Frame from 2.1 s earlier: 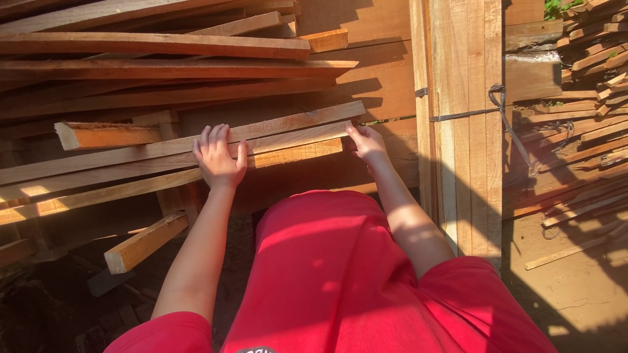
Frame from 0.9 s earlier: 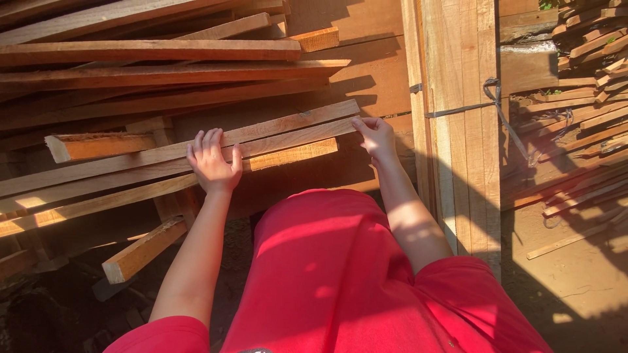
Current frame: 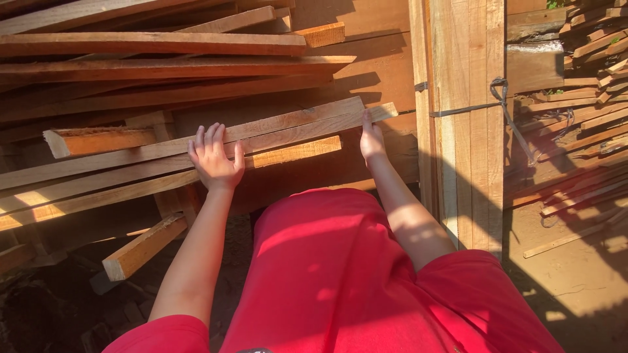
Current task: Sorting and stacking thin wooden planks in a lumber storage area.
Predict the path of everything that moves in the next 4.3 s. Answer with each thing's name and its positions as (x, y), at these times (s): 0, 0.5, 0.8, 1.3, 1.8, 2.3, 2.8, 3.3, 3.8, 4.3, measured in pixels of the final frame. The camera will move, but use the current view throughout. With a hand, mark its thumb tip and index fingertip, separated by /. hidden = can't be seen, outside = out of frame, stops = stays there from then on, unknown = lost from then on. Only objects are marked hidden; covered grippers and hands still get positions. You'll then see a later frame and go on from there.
thin wooden plank: (194, 160) (188, 161) (191, 161) (191, 159) (191, 159) (191, 159) (197, 155) (191, 156) (179, 157) (183, 162)
right hand: (363, 109)/(366, 126) (347, 118)/(357, 129) (349, 124)/(355, 126) (357, 131)/(359, 125) (363, 127)/(362, 124) (366, 124)/(364, 120) (413, 108)/(368, 100) (373, 78)/(361, 98) (344, 83)/(347, 93) (370, 82)/(352, 97)

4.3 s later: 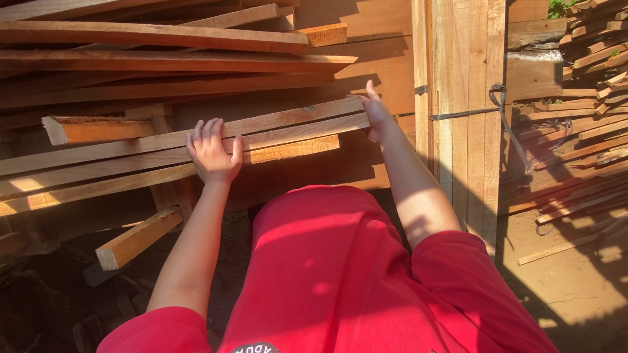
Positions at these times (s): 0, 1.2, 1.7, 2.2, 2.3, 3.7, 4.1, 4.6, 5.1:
thin yellowish wooden plank: (171, 175) (180, 169) (182, 168) (187, 173) (186, 170) (177, 168) (172, 167) stops
left hand: (240, 137)/(223, 121) (238, 132)/(221, 119) (239, 132)/(222, 119) (238, 130)/(223, 120) (238, 130)/(223, 120) (236, 126)/(222, 120) (234, 125)/(222, 119) stops
right hand: (374, 81)/(356, 95) (352, 129)/(358, 133) (357, 127)/(366, 126) (361, 138)/(374, 127) (362, 138)/(374, 126) (356, 138)/(363, 131) (355, 142)/(363, 132) (344, 133)/(360, 127) (351, 132)/(358, 124)

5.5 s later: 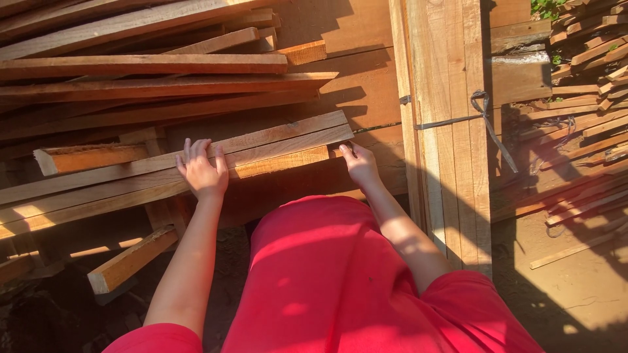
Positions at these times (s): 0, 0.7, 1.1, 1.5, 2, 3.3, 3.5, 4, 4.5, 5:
left hand: (220, 147)/(211, 143) (221, 147)/(211, 143) (225, 147)/(214, 143) (226, 147)/(216, 143) (226, 145)/(215, 141) (229, 147)/(217, 142) (228, 148)/(217, 143) (227, 149)/(216, 144) (225, 147)/(214, 143) (244, 186)/(220, 141)
right hand: (339, 148)/(343, 143) (340, 148)/(348, 142) (339, 157)/(345, 150) (327, 162)/(328, 148) (345, 159)/(343, 142) (347, 146)/(356, 142) (348, 151)/(356, 141) (345, 160)/(349, 141) (355, 134)/(354, 122) (347, 110)/(341, 108)

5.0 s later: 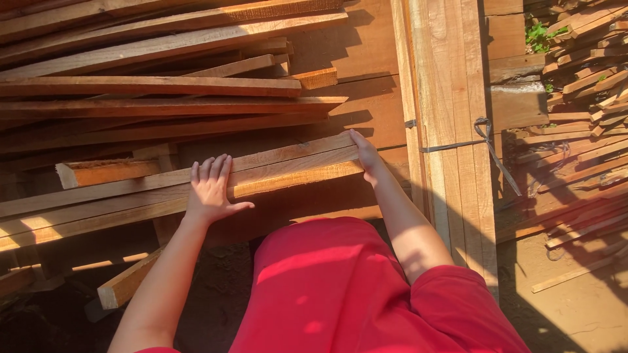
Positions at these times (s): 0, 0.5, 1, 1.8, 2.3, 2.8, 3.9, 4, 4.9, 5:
thin wooden plank: (180, 192) (182, 189) (185, 190) (185, 189) (188, 188) (187, 189) (135, 205) (194, 178) stops
thin wooden plank: (177, 177) (180, 174) (182, 175) (183, 175) (186, 173) (185, 175) (156, 179) stops
left hand: (251, 200)/(230, 156) (243, 198)/(237, 158) (243, 198)/(237, 159) (245, 197)/(237, 158) (245, 197)/(239, 159) (247, 196)/(240, 158) (255, 189)/(240, 154) (224, 196)/(221, 166) (151, 222)/(124, 187) (151, 221)/(125, 187)
right hand: (354, 129)/(347, 126) (357, 125)/(349, 129) (361, 117)/(346, 124) (348, 118)/(337, 124) (353, 121)/(341, 127) (352, 130)/(350, 126) (246, 184)/(241, 151) (264, 195)/(250, 147) (240, 204)/(244, 157) (185, 219)/(194, 182)

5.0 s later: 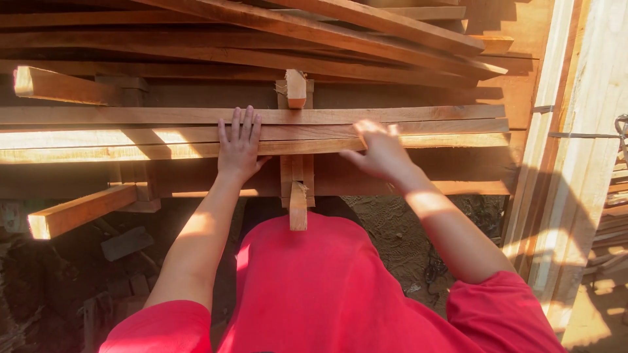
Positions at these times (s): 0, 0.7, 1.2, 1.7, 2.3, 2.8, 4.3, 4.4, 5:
thin wooden plank: (255, 132) (255, 132) (247, 131) (243, 138) (249, 132) (251, 145) (244, 131) (245, 137) (241, 134)
thin yellowish wooden plank: (255, 148) (255, 148) (268, 142) (260, 152) (258, 147) (258, 157) (229, 148) (241, 152) (233, 151)
thin wooden plank: (253, 116) (205, 109) (204, 109) (193, 120) (204, 118) (206, 124) (195, 117) stops
left hand: (263, 157)/(257, 113) (215, 170)/(220, 161) (164, 136)/(184, 145) (168, 136)/(188, 142) (169, 133)/(190, 146) (201, 145)/(212, 142) (180, 145)/(193, 145) (186, 147)/(200, 147) (186, 160)/(194, 170)
right hand: (344, 155)/(354, 118) (194, 122)/(210, 99) (188, 119)/(215, 113) (174, 135)/(186, 100) (218, 165)/(208, 103) (199, 123)/(228, 121) (212, 164)/(194, 114) (212, 164)/(193, 115) (203, 168)/(190, 113)

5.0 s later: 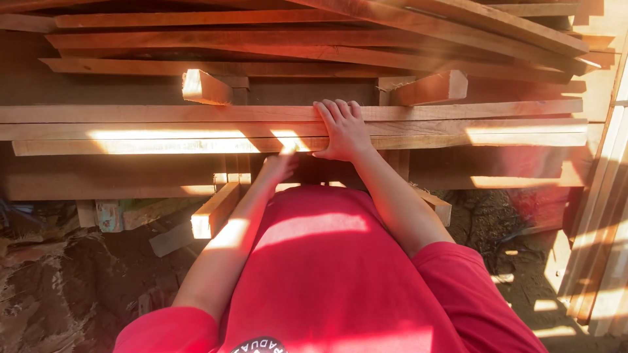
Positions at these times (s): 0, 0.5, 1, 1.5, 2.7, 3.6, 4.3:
thin wooden plank: (293, 128) (298, 120) (302, 125) (295, 120) (278, 121) (283, 120) (280, 115)
thin yellowish wooden plank: (299, 144) (308, 136) (309, 141) (303, 137) (292, 137) (284, 139) (288, 131)
thin wooden plank: (291, 113) (295, 104) (301, 110) (292, 104) (275, 105) (279, 103) (273, 95)
left hand: (299, 149)/(292, 160) (292, 144)/(306, 96) (301, 151)/(308, 103) (305, 143)/(299, 99) (305, 146)/(292, 137) (262, 126)/(273, 125) (263, 118)/(283, 124)
right hand: (317, 157)/(316, 102) (328, 152)/(333, 94) (321, 150)/(334, 98) (318, 109)/(330, 103) (313, 103)/(324, 107) (296, 109)/(318, 107) (300, 102)/(312, 77)

